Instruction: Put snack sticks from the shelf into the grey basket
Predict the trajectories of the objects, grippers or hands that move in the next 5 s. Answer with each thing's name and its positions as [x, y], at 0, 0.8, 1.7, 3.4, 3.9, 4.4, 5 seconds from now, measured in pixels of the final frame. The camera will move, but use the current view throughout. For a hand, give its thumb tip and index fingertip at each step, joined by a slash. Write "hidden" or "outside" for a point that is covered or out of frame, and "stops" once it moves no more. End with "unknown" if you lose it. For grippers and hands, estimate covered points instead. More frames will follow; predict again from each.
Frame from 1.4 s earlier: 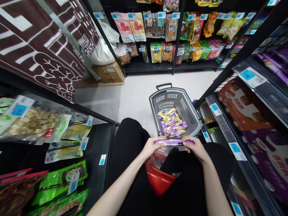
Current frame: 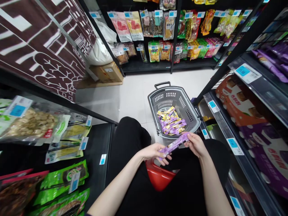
purple snack stick: [175, 145] [166, 154] [172, 148] hidden hidden hidden hidden
purple snack stick: hidden hidden hidden hidden outside outside [206, 196]
left hand: [167, 157]/[171, 153] [172, 155]/[174, 155] [162, 164]/[176, 148] [161, 142]/[158, 144] unknown
right hand: [187, 134]/[183, 134] [169, 144]/[171, 138] [185, 132]/[180, 134] unknown

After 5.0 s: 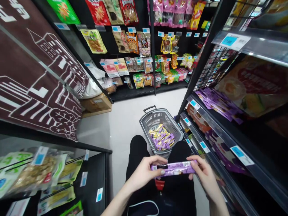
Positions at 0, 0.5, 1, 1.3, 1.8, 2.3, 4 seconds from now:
purple snack stick: [174, 169] [164, 165] [164, 162] [164, 162] [164, 166] [170, 167] [175, 152]
left hand: [165, 172]/[167, 165] [162, 164]/[163, 170] [166, 163]/[166, 169] [168, 165]/[166, 171] [171, 169]/[171, 167] [169, 168]/[173, 170] [153, 152]/[153, 153]
right hand: [191, 161]/[186, 160] [170, 159]/[169, 158] [170, 162]/[167, 159] [168, 164]/[167, 159] [172, 160]/[172, 159] [180, 153]/[179, 158] [187, 151]/[188, 158]

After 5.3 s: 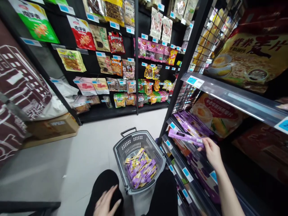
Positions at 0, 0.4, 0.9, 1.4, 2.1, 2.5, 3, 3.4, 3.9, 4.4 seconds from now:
purple snack stick: [186, 138] [156, 185] [152, 197] [150, 211] outside outside outside [151, 200] [149, 203] [147, 185]
left hand: [123, 196]/[123, 183] [142, 197]/[143, 180] [136, 203]/[136, 193] outside/[150, 209] outside outside outside [127, 209]/[134, 209] [125, 198]/[124, 209] [122, 192]/[120, 201]
right hand: [203, 139]/[199, 140] [178, 173]/[174, 177] [171, 195]/[168, 190] [162, 201]/[160, 192] [156, 208]/[158, 204] [165, 199]/[162, 204] [168, 205]/[167, 208] [170, 196]/[169, 198] [169, 200]/[173, 214] [163, 181]/[163, 190]

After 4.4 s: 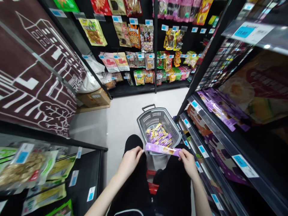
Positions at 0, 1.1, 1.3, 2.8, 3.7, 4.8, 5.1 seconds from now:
purple snack stick: hidden [224, 113] [216, 124] [167, 167] [168, 162] [165, 177] [171, 178]
left hand: [144, 150]/[143, 156] [159, 167]/[160, 170] [161, 163]/[164, 159] [158, 169]/[158, 170] [149, 166]/[153, 156] [153, 182]/[158, 165] [172, 188]/[172, 181]
right hand: [179, 150]/[178, 157] [240, 126]/[237, 126] [240, 139]/[233, 137] [187, 174]/[187, 174] [190, 160]/[195, 157] [184, 171]/[189, 170] [182, 167]/[182, 158]

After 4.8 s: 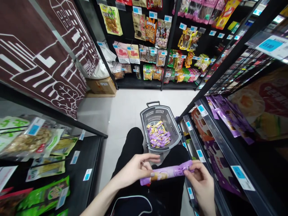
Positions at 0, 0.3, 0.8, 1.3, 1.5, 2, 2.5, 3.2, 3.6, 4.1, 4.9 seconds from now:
purple snack stick: [166, 173] [171, 175] [180, 182] [177, 174] [176, 173] [177, 144] hidden hidden hidden hidden hidden
purple snack stick: hidden hidden hidden hidden hidden hidden [224, 115] [232, 142] [175, 172] [170, 171] [167, 175]
left hand: [154, 176]/[160, 160] [171, 184]/[171, 179] [178, 185]/[175, 186] [165, 178]/[167, 179] [161, 173]/[161, 179] [152, 152]/[149, 160] [151, 161]/[151, 164] [163, 157]/[165, 154] [173, 162]/[172, 147] [159, 163]/[157, 160] [153, 167]/[153, 168]
right hand: [186, 171]/[191, 171] [183, 167]/[184, 159] [198, 166]/[198, 167] [196, 163]/[195, 163] [194, 164]/[193, 162] [185, 147]/[185, 147] [222, 130]/[220, 127] [240, 157]/[232, 155] [188, 180]/[181, 182] [185, 175]/[183, 171] [195, 173]/[188, 174]

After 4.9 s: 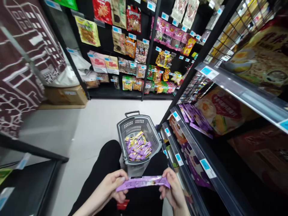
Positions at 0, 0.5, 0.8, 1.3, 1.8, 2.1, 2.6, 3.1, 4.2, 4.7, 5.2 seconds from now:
purple snack stick: [143, 182] [145, 173] [145, 175] hidden hidden hidden hidden hidden hidden hidden hidden
purple snack stick: [201, 130] [201, 130] [201, 130] [201, 130] [203, 130] [188, 136] [150, 168] [148, 168] [146, 168] [147, 169] [148, 173]
left hand: [128, 175]/[128, 179] [128, 171]/[128, 176] [128, 168]/[123, 179] [116, 167]/[115, 173] [120, 168]/[121, 172] [129, 165]/[133, 162] [140, 168]/[142, 160] [137, 171]/[139, 163] [135, 170]/[137, 165] [134, 165]/[136, 165] [131, 175]/[133, 173]
right hand: [169, 172]/[164, 176] [162, 172]/[164, 182] [162, 174]/[164, 186] [168, 142]/[167, 147] [207, 135]/[207, 135] [198, 140]/[194, 144] [165, 165]/[161, 165] [169, 174]/[167, 166] [170, 164]/[165, 164] [168, 176]/[166, 172] [171, 173]/[173, 169]

